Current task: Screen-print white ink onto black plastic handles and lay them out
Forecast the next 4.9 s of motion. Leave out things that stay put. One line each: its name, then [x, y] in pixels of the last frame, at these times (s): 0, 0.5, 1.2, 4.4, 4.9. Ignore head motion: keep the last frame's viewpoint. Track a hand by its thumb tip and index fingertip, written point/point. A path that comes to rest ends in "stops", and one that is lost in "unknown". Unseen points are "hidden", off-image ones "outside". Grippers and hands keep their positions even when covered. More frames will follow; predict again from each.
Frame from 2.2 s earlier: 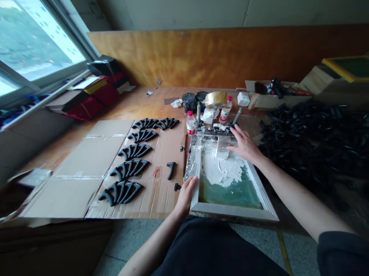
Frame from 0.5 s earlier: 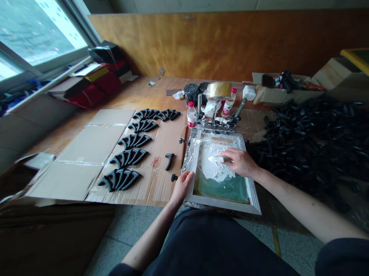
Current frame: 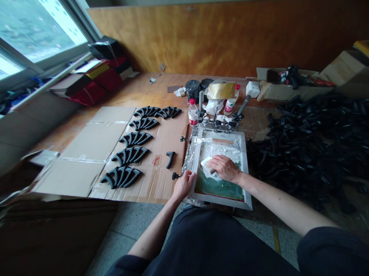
aluminium screen-printing frame with green mesh: [220, 166] [220, 165] [249, 136] [241, 153] [221, 167]
small ink-covered squeegee: [208, 165] [211, 167] [219, 118] [219, 118] [215, 146]
left hand: [194, 173]/[193, 177] [194, 173]/[193, 178] [186, 130]/[196, 128] [191, 140]/[198, 141] [195, 171]/[193, 163]
right hand: [215, 167]/[211, 168] [218, 171]/[215, 173] [249, 141]/[248, 143] unknown

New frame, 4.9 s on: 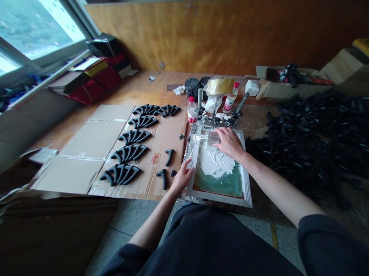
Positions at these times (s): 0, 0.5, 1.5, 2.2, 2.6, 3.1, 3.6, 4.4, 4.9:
aluminium screen-printing frame with green mesh: [220, 165] [220, 164] [245, 124] [242, 130] [242, 130] [246, 127] [224, 166] [218, 164] [223, 164]
small ink-covered squeegee: [213, 142] [214, 171] [217, 110] [217, 110] [217, 110] [217, 110] [217, 110] [211, 163] [219, 112]
black plastic handle: hidden hidden [213, 162] [160, 152] [162, 154] stops
black plastic handle: hidden hidden hidden [240, 148] [253, 149] [212, 162] hidden hidden hidden
left hand: [194, 168]/[192, 160] [193, 168]/[192, 162] [185, 122]/[196, 120] [166, 154]/[168, 161] [166, 158]/[163, 160] [183, 122]/[188, 132] [192, 157]/[194, 153] [195, 165]/[192, 158] [193, 158]/[194, 153]
right hand: [215, 142]/[214, 130] [223, 171]/[217, 174] unknown

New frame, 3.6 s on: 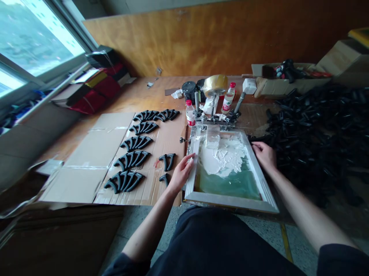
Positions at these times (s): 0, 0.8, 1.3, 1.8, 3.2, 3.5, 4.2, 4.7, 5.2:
aluminium screen-printing frame with green mesh: [227, 167] [220, 165] [224, 165] [245, 131] [244, 131] [226, 167] [221, 165] [222, 166] [244, 125]
small ink-covered squeegee: [212, 139] [212, 165] [216, 114] [216, 114] [216, 114] [216, 114] [218, 173] [212, 153] [214, 112]
black plastic handle: hidden hidden hidden [215, 163] [157, 163] stops
left hand: [193, 160]/[195, 155] [196, 168]/[194, 161] [194, 161]/[194, 156] [194, 140]/[200, 143] [185, 124]/[199, 132] [193, 160]/[195, 156] [196, 168]/[194, 161] [196, 167]/[193, 159] [181, 126]/[194, 127]
right hand: [250, 145]/[246, 141] [220, 165]/[216, 168] [218, 132]/[218, 119] [220, 165]/[223, 165] [211, 174]/[206, 167] unknown

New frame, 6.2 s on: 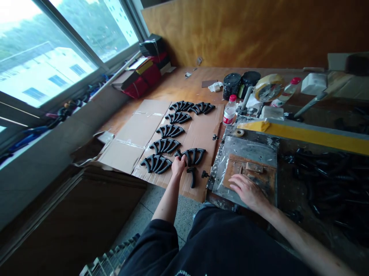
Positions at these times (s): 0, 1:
black plastic handle: [179, 155] [187, 152]
left hand: [185, 155]/[184, 159] [195, 154]/[190, 155]
right hand: [232, 184]/[229, 184] [240, 184]/[236, 184]

